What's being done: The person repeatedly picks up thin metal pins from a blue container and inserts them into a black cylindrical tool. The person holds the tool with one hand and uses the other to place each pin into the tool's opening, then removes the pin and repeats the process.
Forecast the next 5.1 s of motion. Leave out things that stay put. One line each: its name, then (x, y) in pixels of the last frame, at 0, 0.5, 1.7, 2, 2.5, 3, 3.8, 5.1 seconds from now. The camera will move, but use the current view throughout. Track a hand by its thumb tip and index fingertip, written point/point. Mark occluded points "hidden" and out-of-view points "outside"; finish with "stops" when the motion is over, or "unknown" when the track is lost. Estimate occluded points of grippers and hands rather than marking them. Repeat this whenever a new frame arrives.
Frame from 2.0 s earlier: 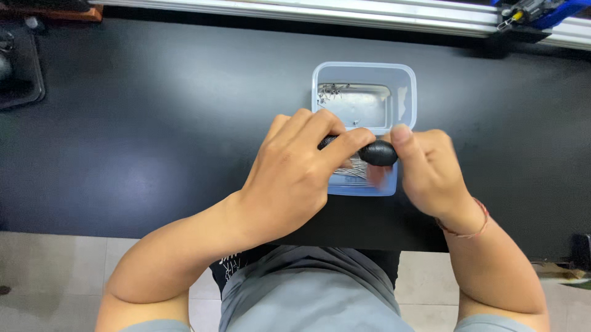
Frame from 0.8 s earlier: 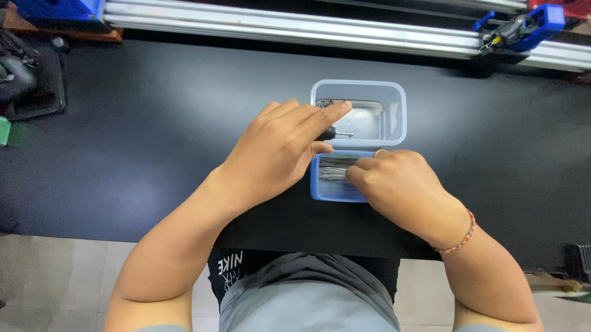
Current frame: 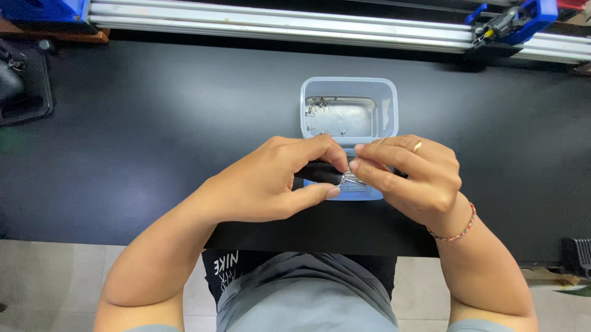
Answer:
black tool handle with metal rod: (319, 172) (320, 169) (324, 151) (329, 154) (327, 153) (328, 154) (316, 149) (310, 156)
black oval twisting tool: (400, 172) (397, 151) (353, 149) (361, 153) (361, 155) (363, 155) (361, 158) (394, 178)
thin metal pin: (368, 155) (351, 155) (336, 153) (344, 153) (340, 153) (341, 155) (343, 162) hidden
left hand: (336, 190)/(343, 174) (336, 184)/(348, 169) (321, 155)/(332, 139) (335, 158)/(338, 144) (336, 147)/(345, 108) (324, 145)/(347, 108) (305, 153)/(349, 144) (321, 174)/(336, 152)
right hand: (363, 161)/(355, 169) (360, 153)/(352, 158) (374, 150)/(352, 157) (372, 145)/(378, 193) (370, 146)/(368, 183) (363, 162)/(364, 149) (380, 140)/(354, 148) (367, 170)/(361, 165)

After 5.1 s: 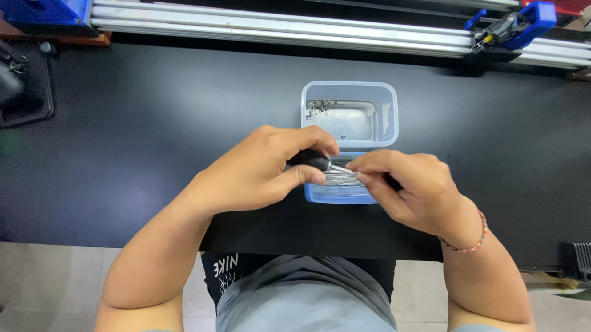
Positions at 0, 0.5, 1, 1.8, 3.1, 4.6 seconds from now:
black tool handle with metal rod: (309, 160) (322, 176) (322, 158) (322, 157) (327, 162) (291, 109)
black oval twisting tool: (392, 182) (392, 170) (397, 160) (351, 155) (361, 161) (389, 162)
thin metal pin: (354, 172) (344, 181) (340, 171) (334, 156) (339, 160) hidden
left hand: (320, 177)/(335, 156) (336, 196)/(346, 176) (325, 162)/(337, 151) (318, 162)/(336, 143) (327, 150)/(343, 120) (284, 110)/(305, 73)
right hand: (365, 173)/(360, 168) (355, 169)/(352, 171) (383, 167)/(383, 152) (365, 161)/(350, 164) (360, 175)/(368, 147) (359, 156)/(363, 161)

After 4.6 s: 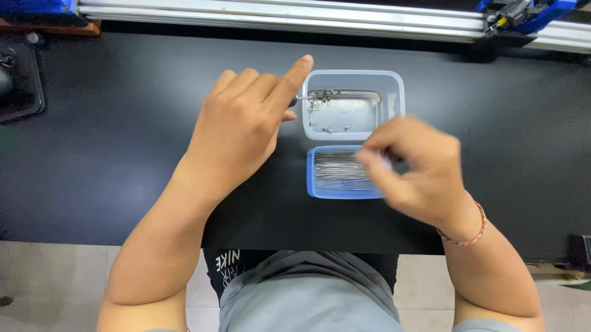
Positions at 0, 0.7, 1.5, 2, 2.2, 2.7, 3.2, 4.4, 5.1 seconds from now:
black tool handle with metal rod: (290, 101) (323, 181) (317, 141) (322, 147) (322, 146) (317, 149) (318, 150) (315, 148) (295, 96)
black oval twisting tool: (394, 157) (395, 185) (385, 156) (354, 147) (354, 144) (369, 153) (369, 157) (364, 157) hidden
thin metal pin: hidden (362, 161) (345, 151) (336, 146) (334, 145) (342, 183) (344, 178) (343, 160) hidden
left hand: (283, 102)/(305, 63) (336, 201)/(342, 181) (318, 147)/(329, 131) (320, 150)/(335, 136) (321, 151)/(333, 132) (316, 147)/(354, 138) (305, 148)/(358, 142) (301, 156)/(347, 141) (293, 103)/(310, 63)
right hand: (363, 151)/(367, 156) (357, 182)/(355, 184) (382, 166)/(382, 160) (361, 158)/(359, 144) (371, 151)/(361, 136) (382, 124)/(380, 196) (379, 126)/(390, 194) (364, 166)/(370, 134) (335, 175)/(350, 167)

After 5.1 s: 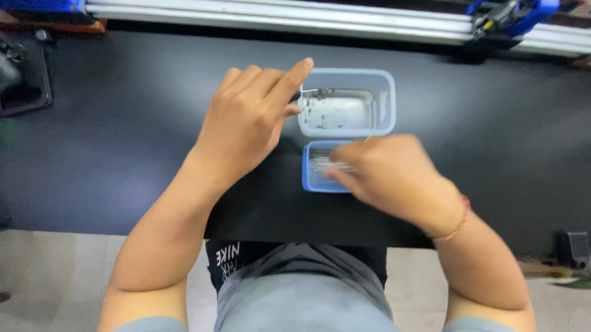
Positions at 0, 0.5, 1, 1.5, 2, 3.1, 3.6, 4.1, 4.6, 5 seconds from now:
black tool handle with metal rod: (293, 96) (319, 141) (309, 157) (314, 166) (325, 167) (323, 147) (314, 146) (313, 146) (312, 149) (323, 151)
black oval twisting tool: hidden hidden (391, 163) (387, 167) hidden (350, 145) (361, 150) (359, 154) stops
thin metal pin: hidden hidden (353, 158) (334, 173) (351, 145) (333, 147) (341, 180) (336, 171) (336, 161) (337, 153)
left hand: (291, 103)/(306, 65) (329, 157)/(346, 121) (327, 169)/(336, 152) (329, 184)/(334, 164) (339, 177)/(354, 164) (317, 147)/(332, 136) (311, 143)/(347, 136) (298, 145)/(345, 139) (305, 149)/(346, 142) (325, 143)/(342, 108)
right hand: (330, 172)/(344, 165) (351, 169)/(351, 177) (362, 158)/(358, 158) (360, 158)/(345, 168) (359, 141)/(351, 151) (367, 156)/(353, 143) (373, 122)/(368, 194) (370, 125)/(377, 191) (370, 129)/(371, 192) (370, 144)/(368, 188)

